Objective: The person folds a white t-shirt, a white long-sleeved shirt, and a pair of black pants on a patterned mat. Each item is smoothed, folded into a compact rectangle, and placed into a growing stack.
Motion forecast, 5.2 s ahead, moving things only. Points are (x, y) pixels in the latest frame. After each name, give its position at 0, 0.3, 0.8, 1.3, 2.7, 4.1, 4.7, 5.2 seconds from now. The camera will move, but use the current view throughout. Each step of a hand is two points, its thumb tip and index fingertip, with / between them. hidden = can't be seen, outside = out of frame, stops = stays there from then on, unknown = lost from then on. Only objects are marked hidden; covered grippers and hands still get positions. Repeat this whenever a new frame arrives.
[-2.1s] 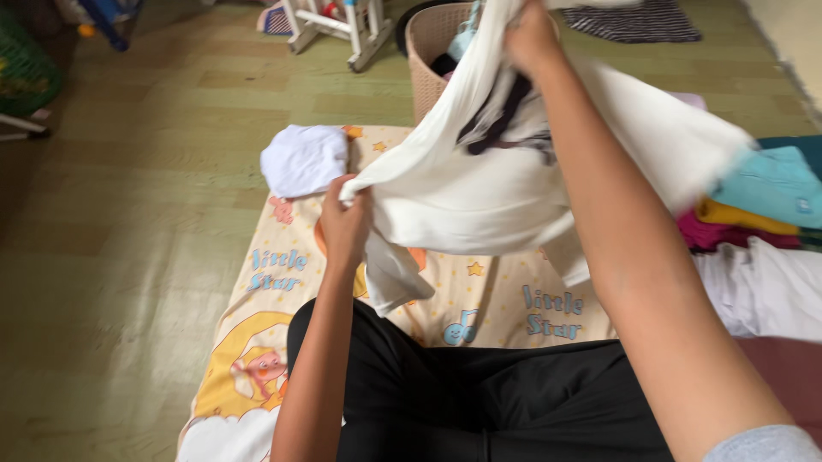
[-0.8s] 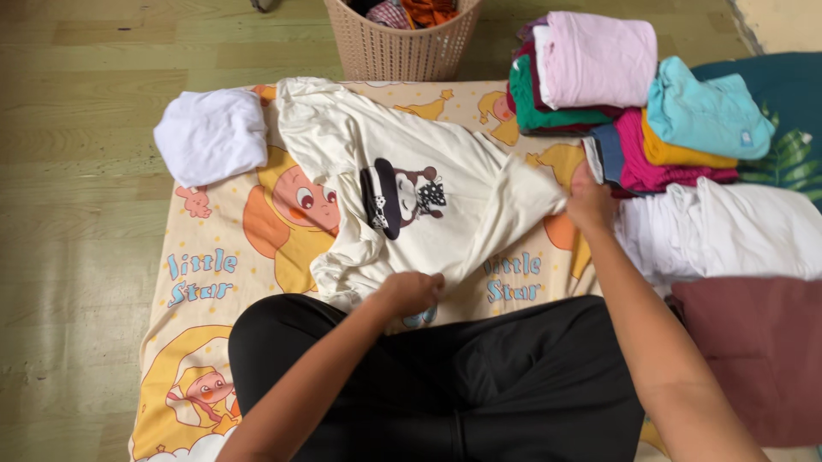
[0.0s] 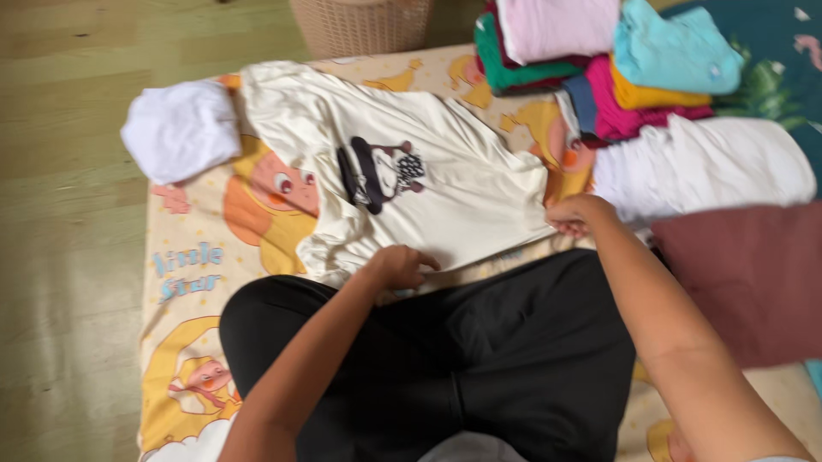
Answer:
white t-shirt with cartoon girl print: (396, 177) (397, 178) (405, 187) (413, 194) (405, 178) (418, 170) (415, 186) (417, 179)
left hand: (419, 284)/(434, 274) (417, 284)/(430, 263) (420, 290)/(432, 271) (424, 299)/(439, 291) (409, 171)/(392, 143) (355, 213)/(318, 170) (304, 227)/(291, 227) (327, 237)/(324, 238)
right hand: (544, 220)/(556, 228) (529, 211)/(557, 218) (542, 229)/(528, 209) (566, 233)/(570, 232) (474, 91)/(477, 62) (440, 230)/(436, 212) (356, 305)/(329, 295) (415, 213)/(385, 221)

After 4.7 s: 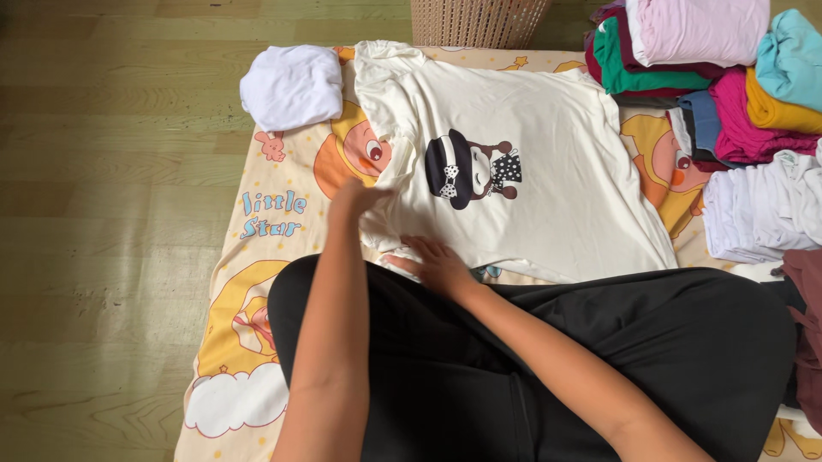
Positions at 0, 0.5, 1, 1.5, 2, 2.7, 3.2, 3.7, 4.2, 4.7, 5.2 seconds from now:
white t-shirt with cartoon girl print: (495, 167) (497, 161) (497, 160) (499, 157) (513, 163) (516, 163) (517, 166) (506, 180) (512, 191) (523, 200) (506, 194)
left hand: (376, 188)/(362, 186) (393, 204)/(389, 205) (370, 175)/(350, 162) (377, 244)/(372, 225) (415, 242)/(413, 225) (428, 182)/(425, 185) (373, 290)/(389, 275) (409, 263)/(378, 245) (406, 291)/(392, 289) (344, 340)/(368, 297) (373, 265)/(350, 246)
right hand: (413, 272)/(389, 256) (492, 191)/(458, 195) (476, 203)/(486, 194) (493, 204)/(491, 207) (441, 222)/(441, 222) (479, 183)/(461, 181) (462, 236)/(449, 237) (443, 345)/(421, 295) (478, 281)/(471, 270) (503, 321)/(459, 303) (463, 344)/(460, 335)

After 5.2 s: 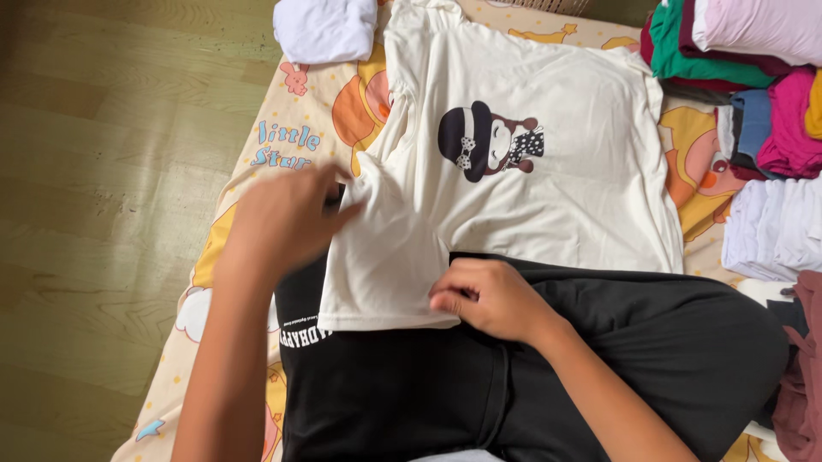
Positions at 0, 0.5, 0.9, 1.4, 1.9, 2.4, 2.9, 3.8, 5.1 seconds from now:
white t-shirt with cartoon girl print: (507, 157) (504, 155) (504, 144) (480, 114) (486, 143) (492, 145) (496, 133) (505, 162) (486, 130)
left hand: (359, 210)/(340, 187) (385, 171)/(389, 157) (367, 186)/(363, 179) (339, 154)/(324, 154) (387, 55)/(377, 42) (411, 55)/(403, 31) (391, 138)/(377, 72) (326, 233)/(385, 200) (369, 37)/(402, 38)
right hand: (435, 303)/(436, 295) (432, 129)/(431, 134) (378, 87)/(384, 77) (400, 55)/(395, 37) (433, 35)/(436, 25) (457, 10)/outside (485, 145)/(485, 116) (425, 270)/(402, 233) (493, 86)/(476, 79)

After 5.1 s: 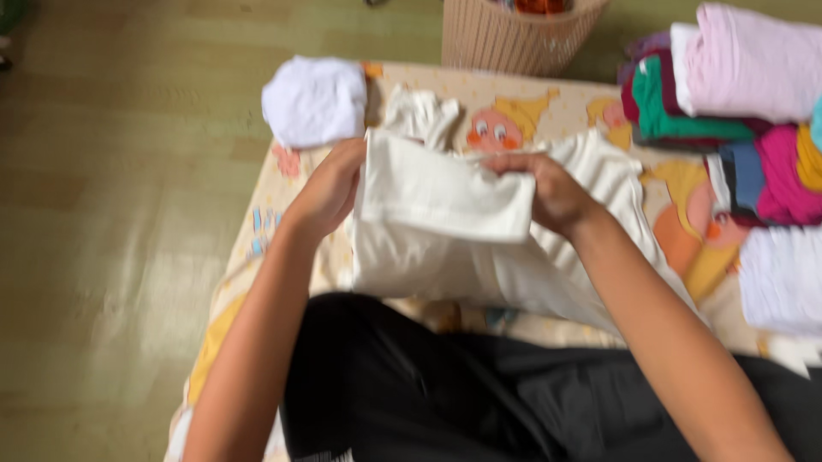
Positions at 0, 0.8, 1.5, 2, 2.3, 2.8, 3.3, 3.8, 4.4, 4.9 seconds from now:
white t-shirt with cartoon girl print: (495, 225) (476, 220) (483, 222) (474, 227) (468, 234) (446, 226) (449, 226) stops
left hand: (378, 149)/(408, 146) (382, 131)/(384, 139) (353, 253)/(340, 251) (324, 279)/(293, 276) (323, 269)/(293, 245) (468, 284)/(465, 268) (466, 290)/(466, 290) (463, 212)/(461, 195) (445, 195)/(424, 201) (444, 183)/(427, 180)
right hand: (495, 180)/(479, 172) (464, 132)/(451, 138) (458, 246)/(465, 221) (467, 303)/(464, 298) (534, 317)/(532, 292) (637, 242)/(636, 240) (621, 265)/(618, 247) (584, 199)/(570, 200) (608, 166)/(601, 164) (618, 141)/(623, 140)

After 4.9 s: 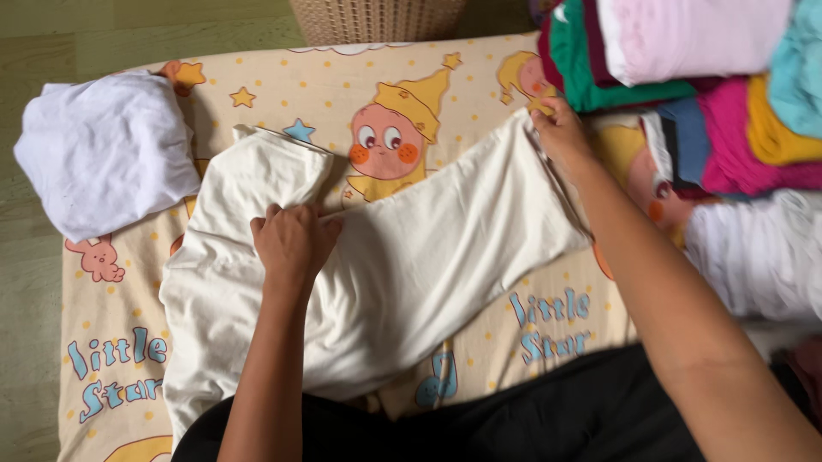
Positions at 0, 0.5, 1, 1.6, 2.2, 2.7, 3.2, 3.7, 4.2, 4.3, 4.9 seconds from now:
white t-shirt with cartoon girl print: (366, 269) (375, 264) (407, 277) (402, 287) (408, 295) (422, 306) (398, 306) (385, 308) (425, 309) (433, 290) (470, 303)
left hand: (342, 222)/(321, 221) (446, 349)/(426, 333) (470, 376)/(461, 353) (441, 328)/(433, 265) (452, 321)/(435, 255) (305, 266)/(288, 262) (271, 233)/(322, 267) (181, 253)/(290, 252) (263, 264)/(271, 258) (274, 273)/(254, 253) (318, 278)/(274, 221)
right hand: (534, 113)/(539, 108) (560, 250)/(575, 251) (630, 275)/(646, 262) (583, 196)/(595, 193) (529, 208)/(558, 173) (407, 232)/(412, 194) (288, 168)/(307, 131) (286, 175)/(289, 155) (362, 396)/(349, 356) (373, 370)/(366, 331) (433, 347)/(423, 305)

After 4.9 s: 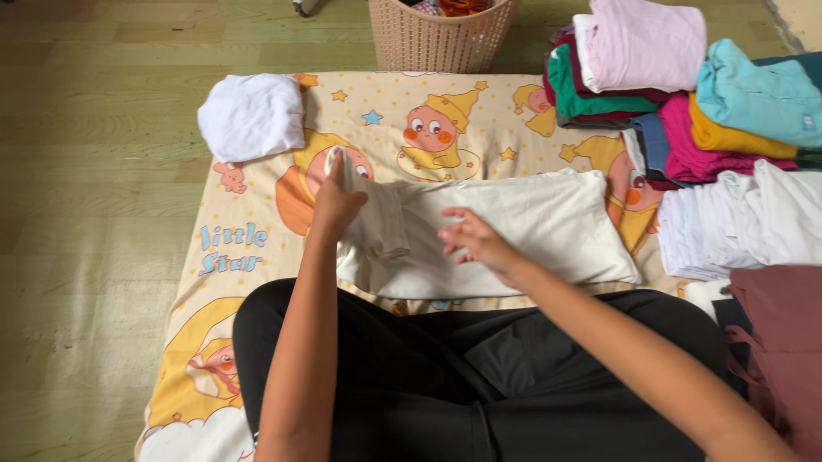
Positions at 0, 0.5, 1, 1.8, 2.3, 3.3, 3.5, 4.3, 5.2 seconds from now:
white t-shirt with cartoon girl print: (478, 235) (515, 218) (507, 217) (506, 183) (449, 162) (448, 234) (456, 214) (441, 211) (441, 200)
left hand: (363, 199)/(337, 152) (463, 163)/(475, 158) (427, 189)/(410, 184) (450, 223)/(440, 178) (453, 250)/(448, 219) (391, 273)/(397, 269) (396, 218)/(398, 208) (371, 166)/(369, 187) (372, 158)/(374, 153)
right hand: (445, 230)/(441, 213) (485, 197)/(481, 187) (576, 196)/(583, 183) (551, 150)/(553, 137) (463, 178)/(446, 147) (522, 275)/(491, 263) (532, 220)/(518, 200) (513, 172)/(509, 175) (512, 166)/(502, 170)

